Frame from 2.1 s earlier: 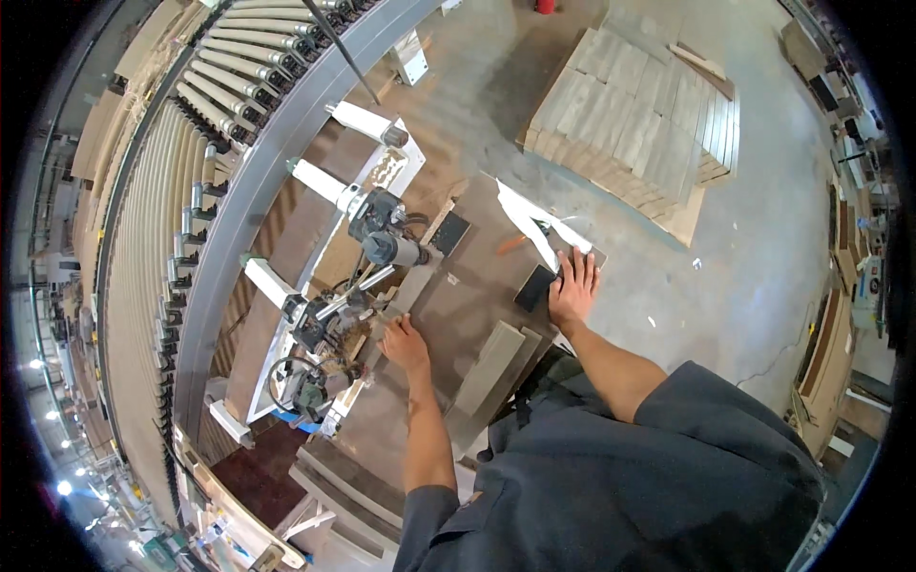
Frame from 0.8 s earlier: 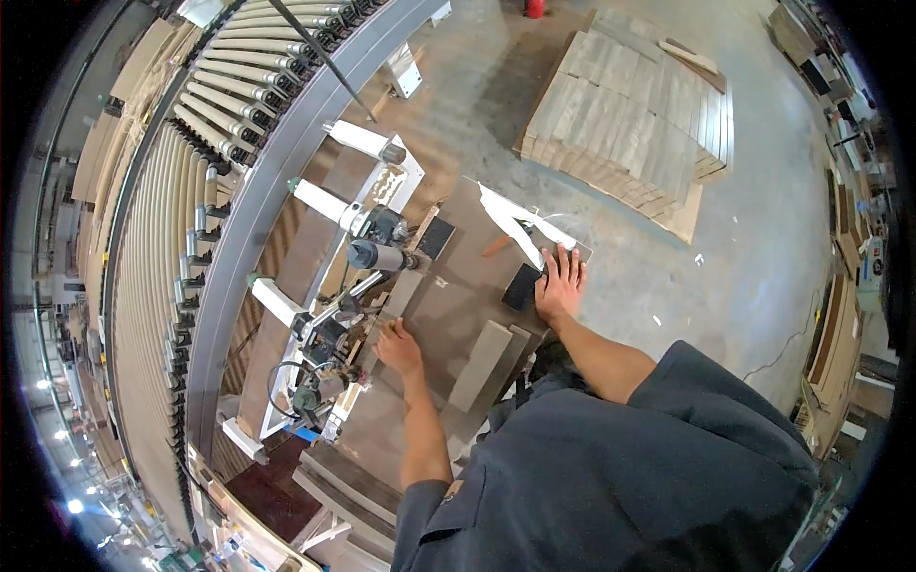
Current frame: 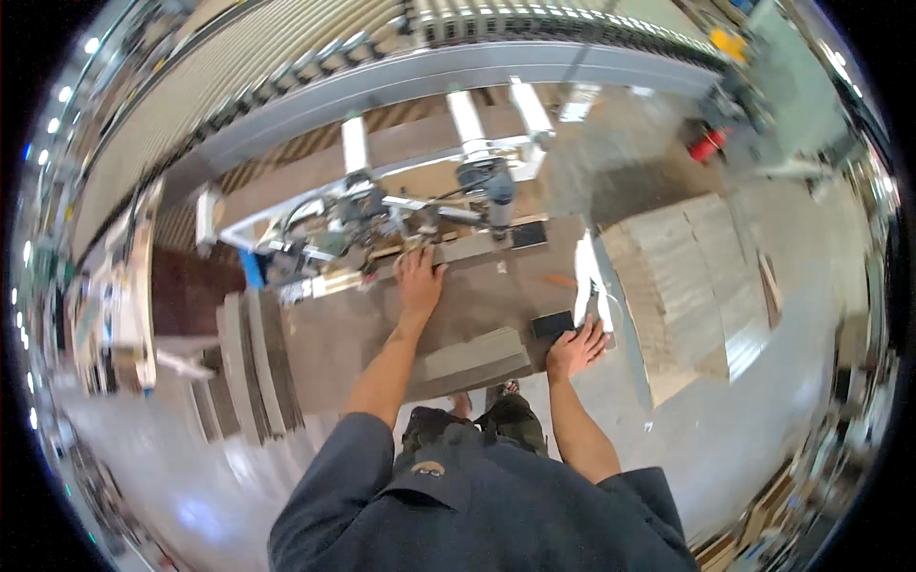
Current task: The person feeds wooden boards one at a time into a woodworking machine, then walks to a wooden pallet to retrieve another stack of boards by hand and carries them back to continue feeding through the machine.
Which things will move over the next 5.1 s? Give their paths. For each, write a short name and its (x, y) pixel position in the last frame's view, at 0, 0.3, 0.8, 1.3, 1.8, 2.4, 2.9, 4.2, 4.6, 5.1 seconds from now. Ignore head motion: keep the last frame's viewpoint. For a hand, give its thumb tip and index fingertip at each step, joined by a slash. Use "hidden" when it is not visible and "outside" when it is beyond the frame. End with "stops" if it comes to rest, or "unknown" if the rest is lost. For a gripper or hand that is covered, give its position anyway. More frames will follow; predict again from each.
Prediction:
grey-brown wooden board: (445, 253) (440, 254) (414, 292) (280, 337) (272, 352) stops
grey-brown wooden board: (465, 355) (465, 355) (465, 355) (465, 355) (465, 355) (454, 309) (445, 252) stops
left hand: (444, 266)/(430, 247) (442, 263)/(430, 240) (418, 304)/(409, 280) (303, 374)/(276, 366) (310, 350)/(306, 346) (437, 330)/(430, 302) (441, 265)/(437, 250) (418, 262)/(427, 274) (422, 259)/(433, 271) (422, 259)/(434, 269)

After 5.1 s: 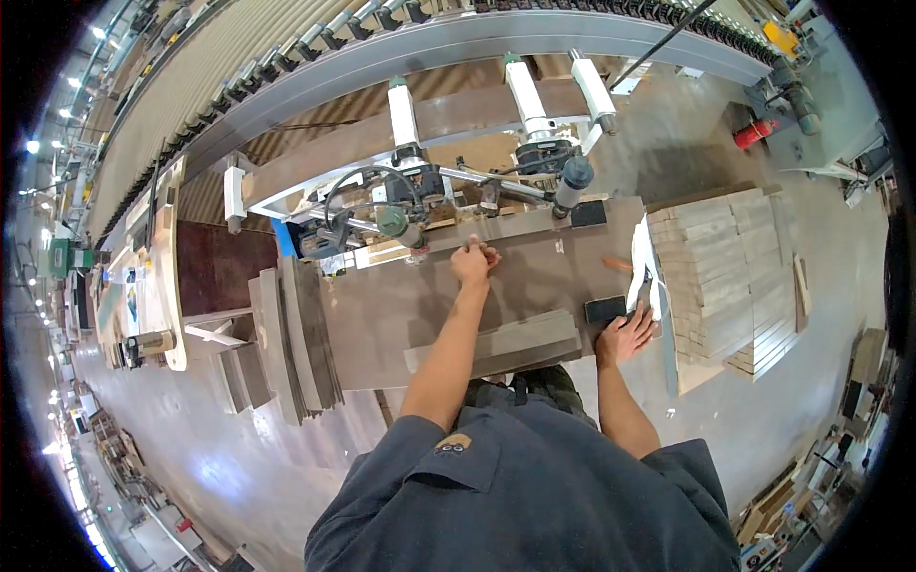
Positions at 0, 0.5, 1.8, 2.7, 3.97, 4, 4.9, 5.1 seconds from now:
grey-brown wooden board: (490, 229) (491, 227) (494, 268) (296, 329) (313, 330) stops
grey-brown wooden board: (501, 339) (501, 339) (501, 339) (501, 339) (489, 237) (492, 233) (483, 234) (485, 239)
left hand: (472, 233)/(485, 244) (469, 228)/(480, 239) (505, 270)/(489, 244) (312, 322)/(289, 322) (478, 258)/(471, 236) (478, 253)/(470, 232) (472, 256)/(479, 232) (477, 258)/(481, 236)
right hand: (626, 318)/(643, 301) (623, 315)/(643, 299) (624, 315)/(641, 301) (627, 310)/(647, 298) (522, 262)/(543, 244) (524, 260)/(546, 245) (648, 571)/outside (666, 568)/outside

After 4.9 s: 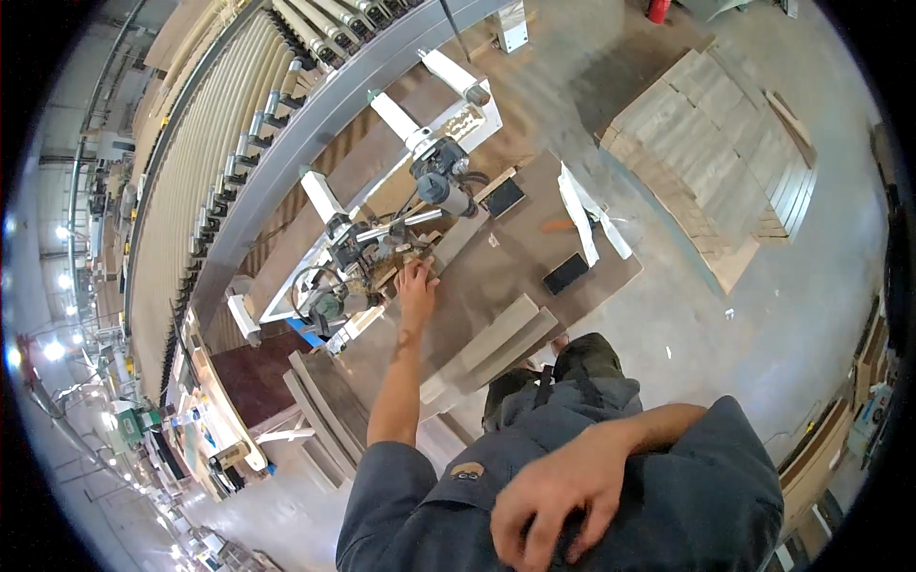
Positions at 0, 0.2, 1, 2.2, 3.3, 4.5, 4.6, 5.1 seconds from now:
grey-brown wooden board: (439, 256) (444, 260) (445, 243) (451, 235) (433, 239) (440, 240) (433, 244) (441, 258)
left hand: (436, 281)/(430, 259) (442, 280)/(434, 260) (436, 265)/(432, 249) (442, 258)/(444, 243) (428, 256)/(429, 234) (439, 255)/(434, 234) (434, 258)/(425, 237) (442, 275)/(426, 256)
right hand: (575, 568)/outside (595, 566)/outside outside outside (627, 365)/(628, 356) (644, 387)/(641, 384) (644, 391)/(641, 388) (644, 401)/(640, 399)

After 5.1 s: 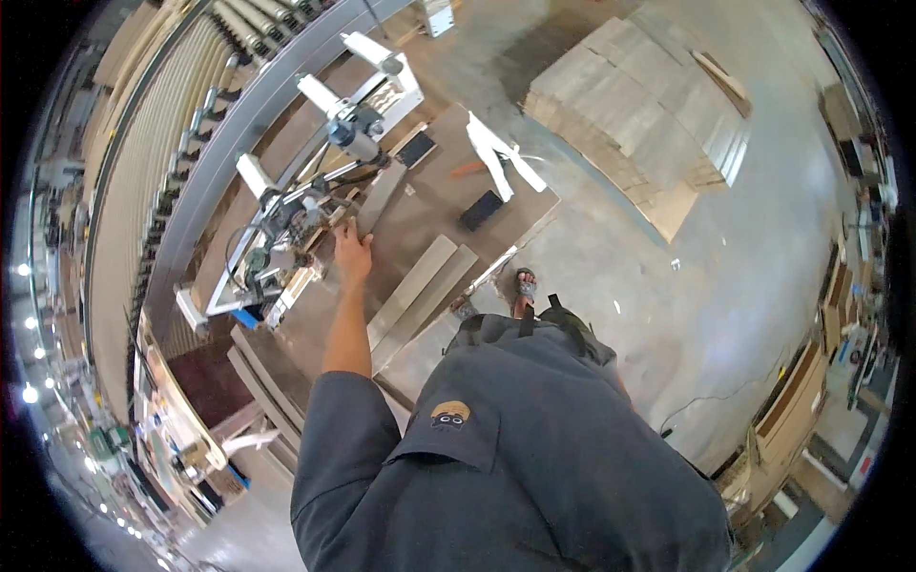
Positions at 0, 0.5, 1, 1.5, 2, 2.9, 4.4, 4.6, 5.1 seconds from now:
grey-brown wooden board: (366, 217) (334, 306) (254, 376) (268, 361) stops
grey-brown wooden board: (412, 289) (412, 289) (412, 289) (412, 289) (398, 287) (370, 228) (370, 205) stops
left hand: (369, 234)/(353, 218) (353, 324)/(330, 318) (279, 379)/(262, 386) (306, 348)/(294, 348) (405, 294)/(384, 276) (374, 241)/(357, 224) (370, 223)/(366, 211) stops
right hand: (595, 350)/(590, 349) (598, 304)/(594, 303) (580, 270)/(576, 272) (586, 310)/(583, 311) (559, 318)/(558, 315) (575, 309)/(582, 297) (517, 248)/(552, 203) stops

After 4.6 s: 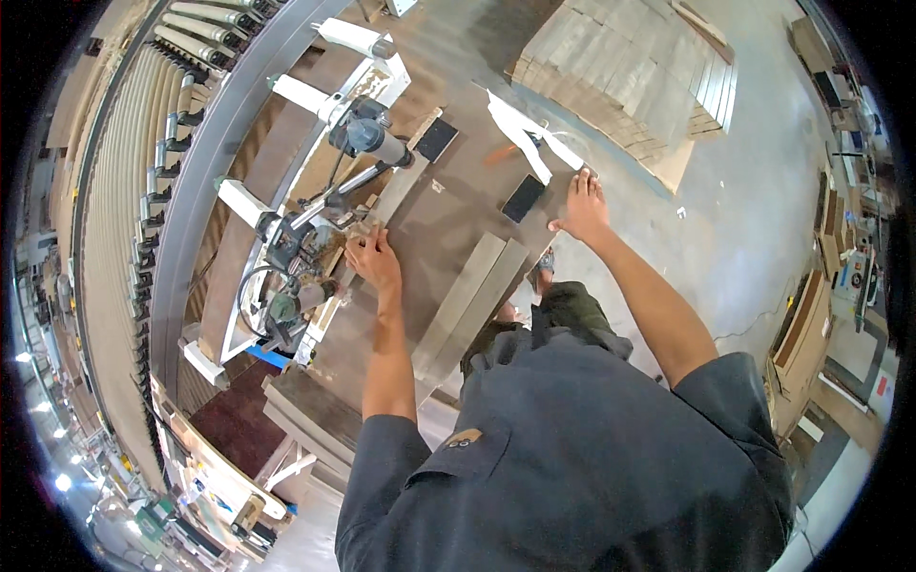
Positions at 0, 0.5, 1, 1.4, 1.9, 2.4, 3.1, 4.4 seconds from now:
grey-brown wooden board: (382, 210) (382, 211) (379, 211) (377, 216) (375, 216) (377, 213) (382, 216) (311, 425)
left hand: (382, 230)/(376, 222) (384, 228)/(372, 222) (380, 226)/(367, 220) (379, 229)/(367, 225) (379, 227)/(366, 223) (380, 228)/(365, 222) (384, 236)/(362, 218) (337, 422)/(322, 430)

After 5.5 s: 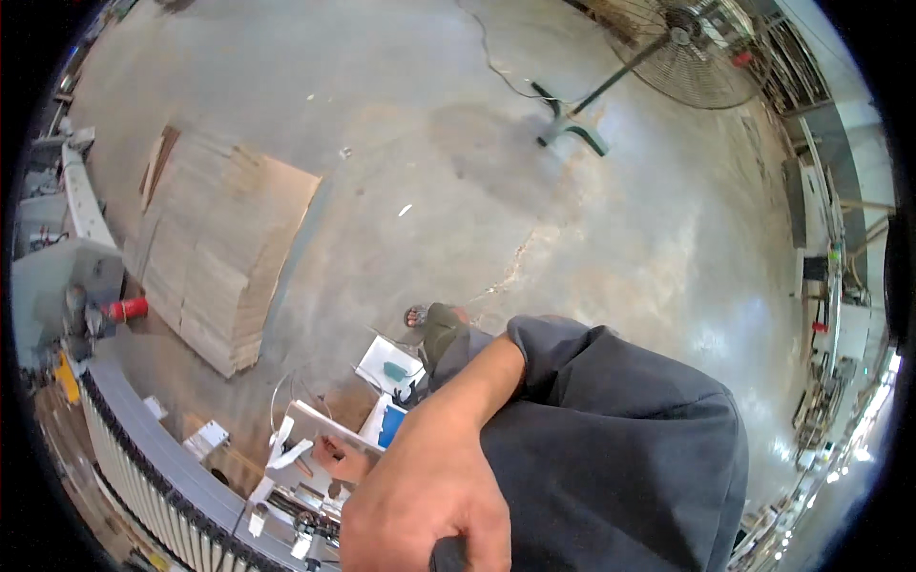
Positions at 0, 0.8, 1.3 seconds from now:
left hand: (328, 438)/(320, 436) (401, 288)/(391, 276) (525, 152)/(521, 148)
right hand: outside (742, 437)/(732, 470) (661, 183)/(639, 144)

